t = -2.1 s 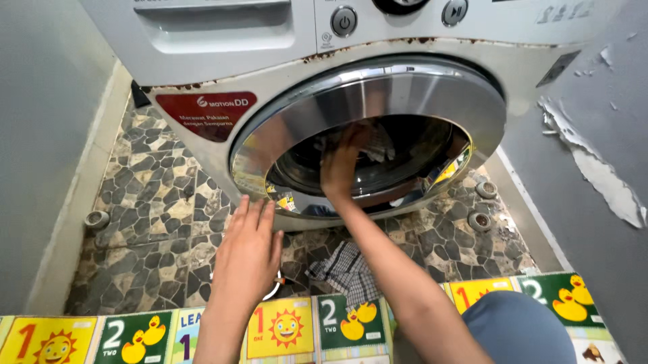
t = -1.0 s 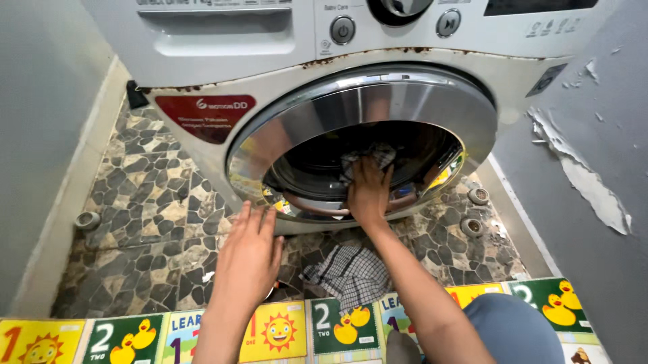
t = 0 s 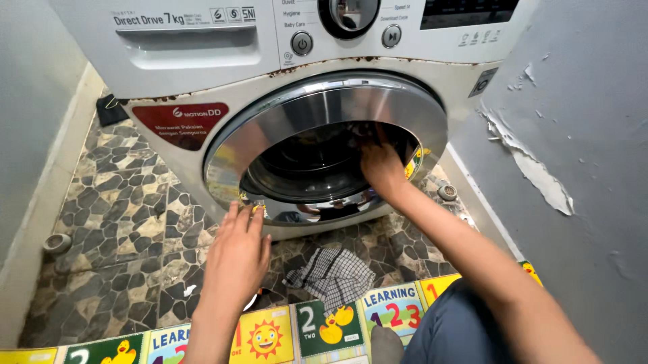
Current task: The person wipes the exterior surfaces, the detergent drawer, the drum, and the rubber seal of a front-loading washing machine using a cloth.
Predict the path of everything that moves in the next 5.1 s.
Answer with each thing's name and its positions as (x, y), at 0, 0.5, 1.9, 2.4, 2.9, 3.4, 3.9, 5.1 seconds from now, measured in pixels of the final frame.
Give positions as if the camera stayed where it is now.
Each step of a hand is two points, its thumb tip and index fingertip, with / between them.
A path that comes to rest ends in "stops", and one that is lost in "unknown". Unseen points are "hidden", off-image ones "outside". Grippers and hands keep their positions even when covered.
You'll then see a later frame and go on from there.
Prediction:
black and white checkered cloth: (367, 135) (369, 147) (302, 174) (348, 132) (292, 164) (281, 186) (321, 202) (373, 195)
left hand: (267, 235)/(256, 208) (264, 236)/(254, 206) (260, 236)/(249, 209) (258, 235)/(247, 208) (245, 236)/(233, 211) (243, 234)/(232, 209) (238, 235)/(234, 211) (253, 235)/(243, 209)
right hand: (367, 160)/(367, 149) (365, 174)/(362, 159) (284, 182)/(285, 165) (382, 118)/(377, 106) (262, 173)/(278, 149) (257, 198)/(266, 170) (312, 225)/(307, 206) (349, 216)/(355, 190)

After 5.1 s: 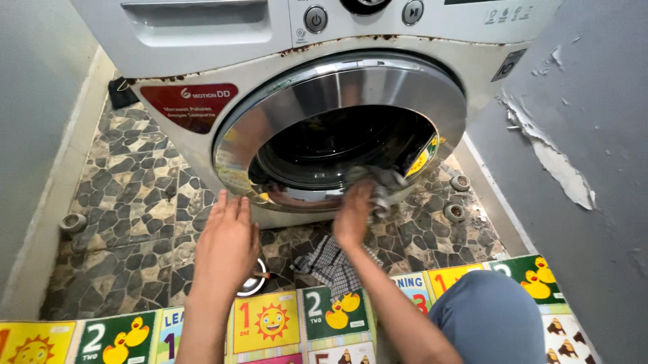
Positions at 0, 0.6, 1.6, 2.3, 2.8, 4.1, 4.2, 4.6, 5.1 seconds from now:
black and white checkered cloth: (375, 185) (375, 166) (479, 118) (462, 129) (445, 156) (337, 41) (376, 39) (442, 32) (244, 93)
left hand: (252, 224)/(242, 197) (266, 219)/(256, 191) (276, 218)/(266, 191) (277, 218)/(269, 193) (271, 223)/(270, 195) (279, 215)/(273, 194) (280, 219)/(272, 194) (277, 222)/(271, 193) (265, 225)/(267, 193)
right hand: (350, 205)/(357, 179) (376, 201)/(366, 179) (448, 162)/(451, 137) (406, 151)/(447, 134) (403, 156)/(440, 157) (311, 140)/(311, 85) (345, 124)/(345, 85) (372, 100)/(395, 64) (232, 163)/(207, 124)

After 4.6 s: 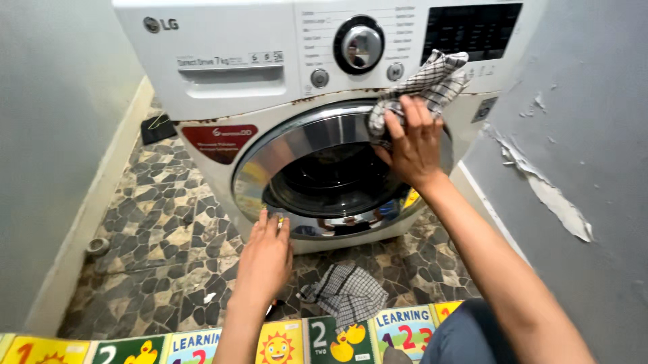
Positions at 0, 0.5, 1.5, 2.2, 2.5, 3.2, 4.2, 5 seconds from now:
black and white checkered cloth: (425, 89) (265, 134) (335, 106) (420, 113) (318, 116) (346, 117) (279, 142) (281, 230)
left hand: (287, 244)/(282, 218) (277, 247)/(279, 218) (267, 241)/(268, 215) (257, 248)/(255, 219) (261, 244)/(258, 217) (228, 256)/(228, 229) (220, 254)/(211, 231) (214, 252)/(208, 225)
right hand: (371, 141)/(388, 113) (251, 191)/(234, 158) (298, 141)/(298, 122) (400, 122)/(411, 108) (285, 148)/(283, 127) (310, 142)/(310, 120) (258, 174)/(245, 158) (290, 249)/(273, 241)

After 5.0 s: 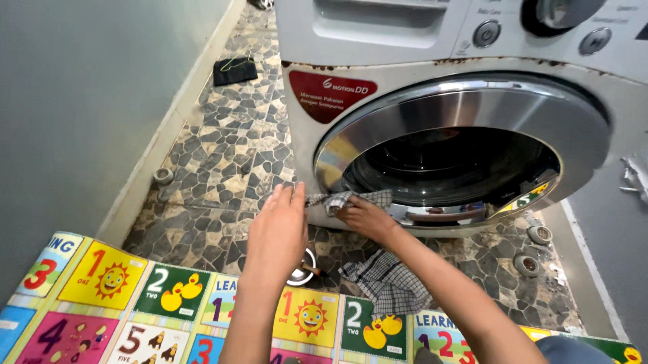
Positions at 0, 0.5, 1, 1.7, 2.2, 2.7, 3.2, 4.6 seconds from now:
black and white checkered cloth: (348, 201) (435, 79) (350, 130) (553, 71) (618, 81) (580, 72) (610, 149) (610, 142)
left hand: (299, 214)/(297, 183) (298, 207)/(296, 181) (321, 206)/(319, 180) (345, 213)/(343, 186) (344, 214)/(341, 187) (355, 215)/(352, 189) (400, 202)/(400, 176) (398, 211)/(399, 186)
right hand: (353, 223)/(337, 210) (384, 119)/(391, 83) (344, 165)/(328, 139) (471, 110)/(497, 77) (545, 109)/(575, 83) (495, 109)/(522, 79) (608, 145)/(625, 136) (624, 134)/(612, 135)

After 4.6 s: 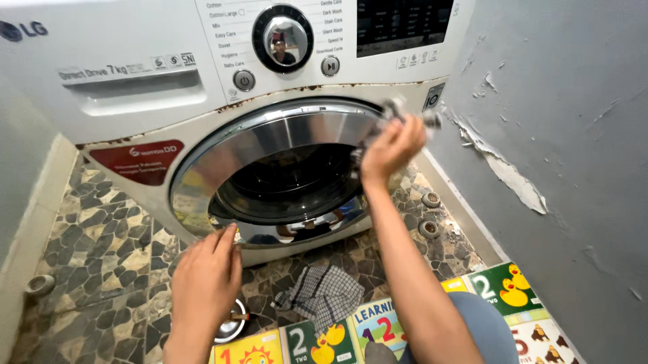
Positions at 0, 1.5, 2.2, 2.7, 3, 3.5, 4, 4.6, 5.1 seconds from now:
black and white checkered cloth: (393, 126) (334, 87) (388, 133) (213, 142) (381, 137) (323, 125) (317, 112) (180, 105) (167, 7)
left hand: (236, 249)/(230, 225) (222, 253)/(216, 229) (215, 256)/(209, 232) (216, 254)/(210, 227) (214, 254)/(208, 229) (211, 254)/(204, 229) (202, 255)/(195, 233) (171, 268)/(162, 245) (167, 269)/(158, 246)
right hand: (396, 118)/(394, 120) (286, 114)/(297, 102) (391, 127)/(405, 118) (194, 183)/(171, 156) (351, 146)/(380, 127) (266, 149)/(285, 114) (274, 145)/(279, 110) (159, 159)/(134, 111) (128, 47)/outside

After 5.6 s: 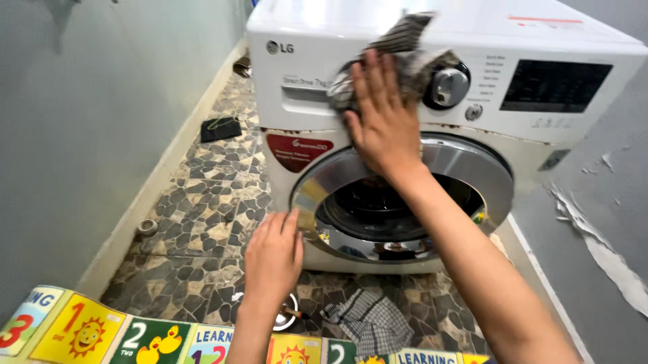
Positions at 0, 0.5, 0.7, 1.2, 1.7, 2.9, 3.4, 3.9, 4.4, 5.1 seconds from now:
black and white checkered cloth: (393, 71) (322, 69) (362, 70) (290, 61) (343, 45) (289, 171) (295, 177) (286, 235) (289, 244) (313, 266)
left hand: (300, 234)/(294, 209) (286, 222)/(278, 199) (287, 220)/(278, 199) (284, 223)/(277, 204) (286, 222)/(279, 203) (253, 224)/(249, 213) (245, 226)/(242, 216) (247, 227)/(243, 217) (263, 244)/(259, 224) (267, 246)/(263, 228)
right hand: (344, 111)/(357, 64) (294, 119)/(287, 75) (331, 121)/(328, 75) (264, 106)/(260, 58) (306, 91)/(311, 39) (288, 203)/(270, 179) (296, 207)/(277, 188) (297, 258)/(283, 243) (299, 265)/(292, 254) (330, 280)/(322, 270)

